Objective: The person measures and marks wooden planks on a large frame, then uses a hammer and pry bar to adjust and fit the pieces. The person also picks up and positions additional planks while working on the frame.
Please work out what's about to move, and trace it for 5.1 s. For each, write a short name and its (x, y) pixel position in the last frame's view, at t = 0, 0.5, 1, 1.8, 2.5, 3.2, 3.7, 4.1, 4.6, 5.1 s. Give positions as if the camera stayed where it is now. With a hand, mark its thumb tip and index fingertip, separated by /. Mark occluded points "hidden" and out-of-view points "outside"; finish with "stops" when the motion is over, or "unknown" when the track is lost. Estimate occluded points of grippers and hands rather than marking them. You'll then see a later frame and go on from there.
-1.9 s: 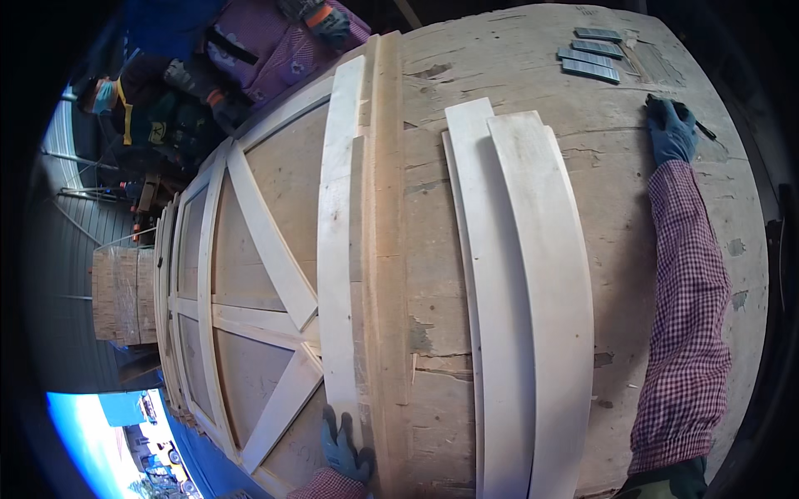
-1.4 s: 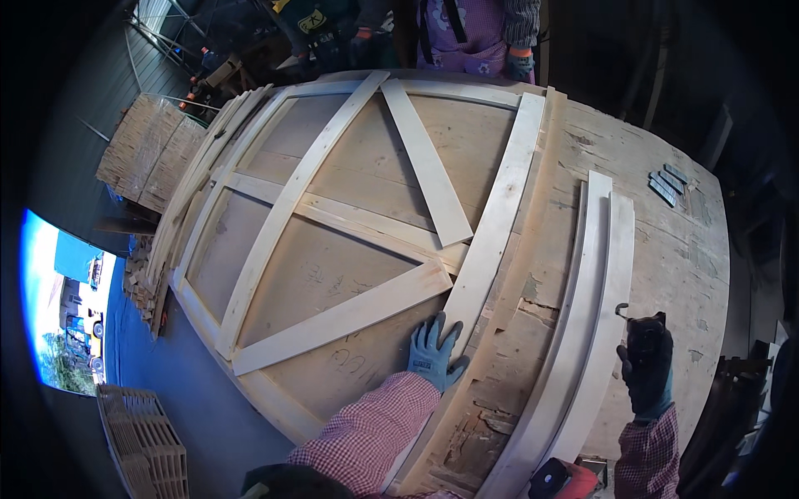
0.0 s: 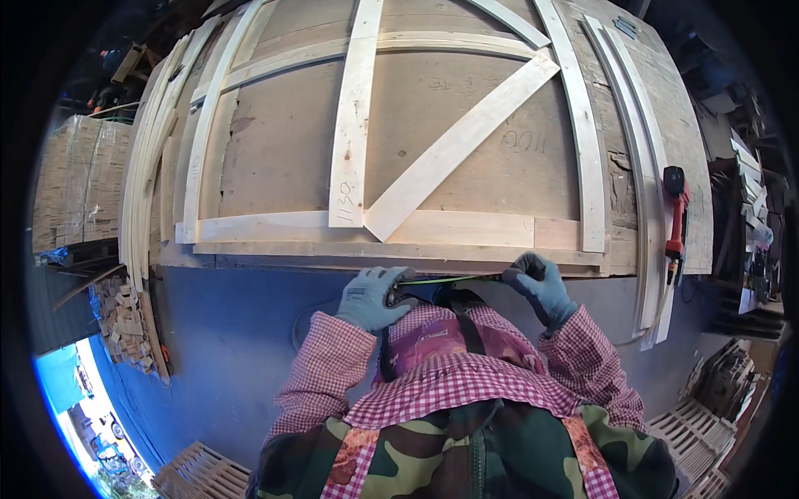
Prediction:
tape measure with green blade: (397, 292) (324, 246) (342, 240) (292, 242) (297, 236) (303, 236) (305, 237) (304, 238) (301, 244) (299, 245)
left hand: (410, 306)/(404, 270) (332, 248)/(331, 243) (349, 240)/(349, 237) (299, 241)/(298, 237) (303, 234)/(301, 233) (308, 234)/(308, 231) (310, 236)/(308, 232) (308, 237)/(307, 234) (307, 244)/(306, 242) (304, 246)/(304, 243)
right hand: (506, 274)/(512, 276) (578, 245)/(585, 242) (441, 236)/(444, 221) (463, 236)/(469, 230) (468, 232)/(473, 225) (472, 236)/(474, 226) (471, 235)/(473, 226) (454, 210)/(476, 196) (446, 180)/(462, 182) (448, 173)/(459, 174)

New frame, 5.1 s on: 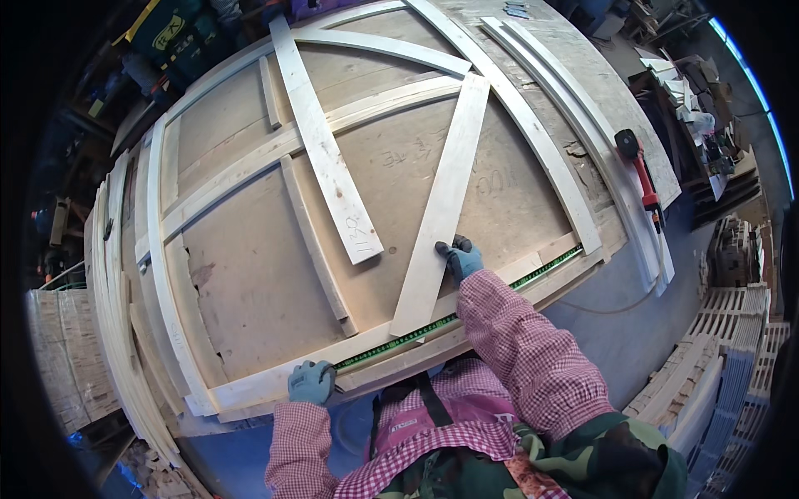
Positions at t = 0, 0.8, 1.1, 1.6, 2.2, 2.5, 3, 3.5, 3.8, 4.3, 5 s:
short pale wooden brace plank: (449, 193) (508, 157) stops
long wide plank marked 1130: (313, 125) (313, 125) (313, 125) (313, 125) (313, 125) (313, 125) (307, 113) (308, 134) (317, 148) (329, 195) (319, 186)
left hand: (331, 373)/(327, 368) (332, 368)/(328, 364) (334, 365)/(328, 361) (338, 363)/(333, 358) (340, 363)/(340, 357) (339, 362)/(340, 355) (343, 371)/(341, 366) (343, 375)/(341, 371) (343, 376)/(340, 369) (339, 375)/(336, 370) (328, 367)/(327, 367)
right hand: (436, 245)/(444, 239) (530, 177)/(534, 168) (470, 254)/(466, 238) (401, 316)/(395, 300) (435, 333)/(432, 315) (442, 327)/(442, 309) (377, 239)/(395, 214) (364, 276)/(374, 269) (380, 297)/(387, 287) (377, 301)/(387, 291) (375, 329)/(387, 311)

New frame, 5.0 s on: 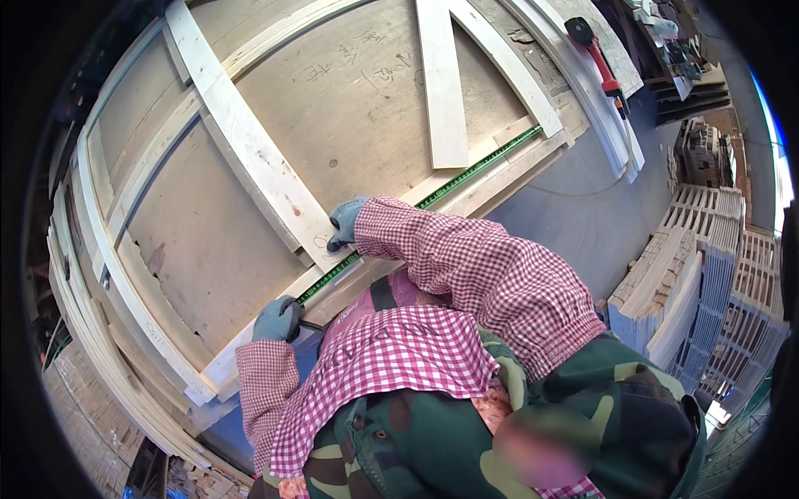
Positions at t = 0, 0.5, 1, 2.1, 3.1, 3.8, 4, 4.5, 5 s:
tape measure with green blade: (291, 312) (290, 309) (294, 303) (296, 304) (302, 305) (293, 311) (248, 366) (319, 300) (506, 168)
long wide plank marked 1130: (238, 125) (252, 149) (274, 194) (279, 197) (279, 194) (266, 214) stops
left hand: (296, 306)/(297, 306) (297, 306)/(299, 310) (297, 301)/(298, 303) (300, 301)/(298, 296) (306, 303)/(300, 299) (296, 315)/(296, 313) (254, 357)/(264, 358) (306, 289)/(312, 276) (250, 330)/(259, 320)
right hand: (330, 253)/(340, 231) (341, 250)/(351, 232) (350, 245)/(355, 229) (344, 255)/(355, 228) (342, 253)/(357, 227) (412, 186)/(436, 154) (452, 187)/(462, 172) (325, 342)/(290, 274) (514, 183)/(486, 173)

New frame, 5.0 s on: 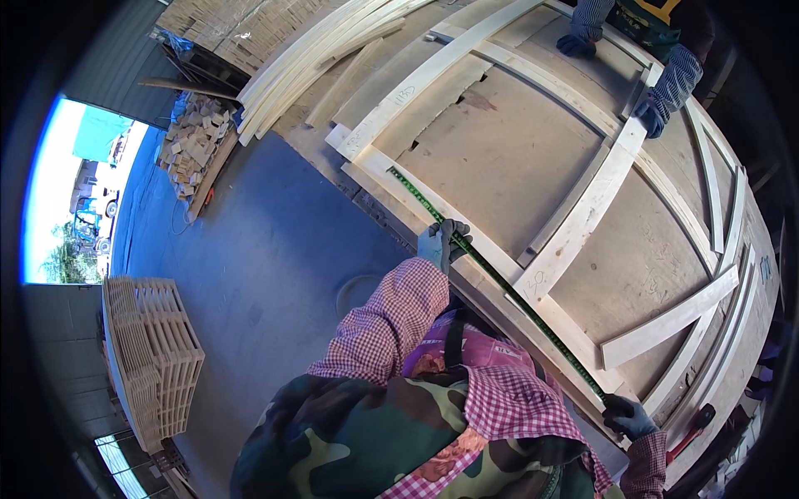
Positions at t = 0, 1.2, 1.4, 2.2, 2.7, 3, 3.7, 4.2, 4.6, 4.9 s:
tape measure with green blade: (615, 409) (575, 334) stops
left hand: (450, 216)/(458, 223) (423, 200)/(420, 205) (421, 200)/(419, 206) (492, 301)/(478, 283) (503, 303)/(487, 285) (504, 303)/(488, 284) (500, 303)/(484, 284) stops
right hand: (607, 419)/(607, 396) (558, 344)/(567, 326) stops

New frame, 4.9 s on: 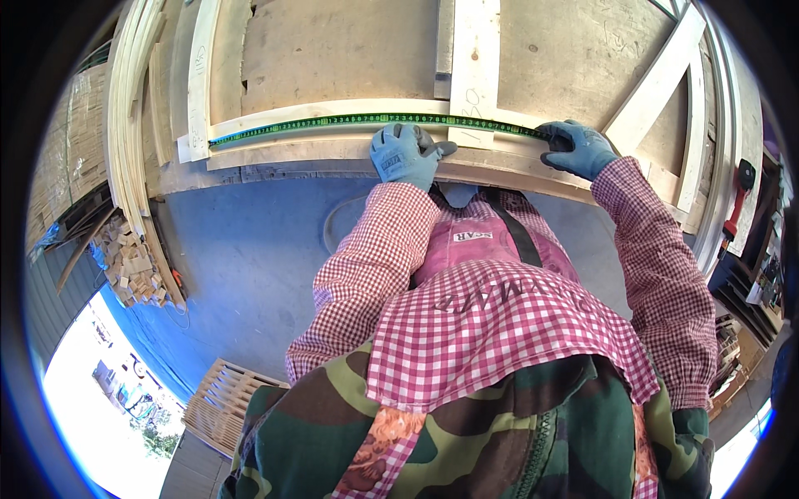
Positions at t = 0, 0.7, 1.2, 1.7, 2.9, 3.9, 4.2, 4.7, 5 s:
tape measure with green blade: (558, 138) (557, 139) (570, 154) (559, 197) (501, 143) (373, 146) stops
left hand: (449, 152)/(422, 147) (450, 153)/(422, 146) (419, 159)/(405, 149) (425, 161)/(419, 144) (512, 116)/(517, 106) (379, 117)/(371, 120) stops
right hand: (547, 158)/(544, 130) (545, 160)/(543, 131) (558, 172)/(551, 145) (557, 185)/(554, 168) (507, 146)/(509, 107) (578, 192)/(620, 166) stops

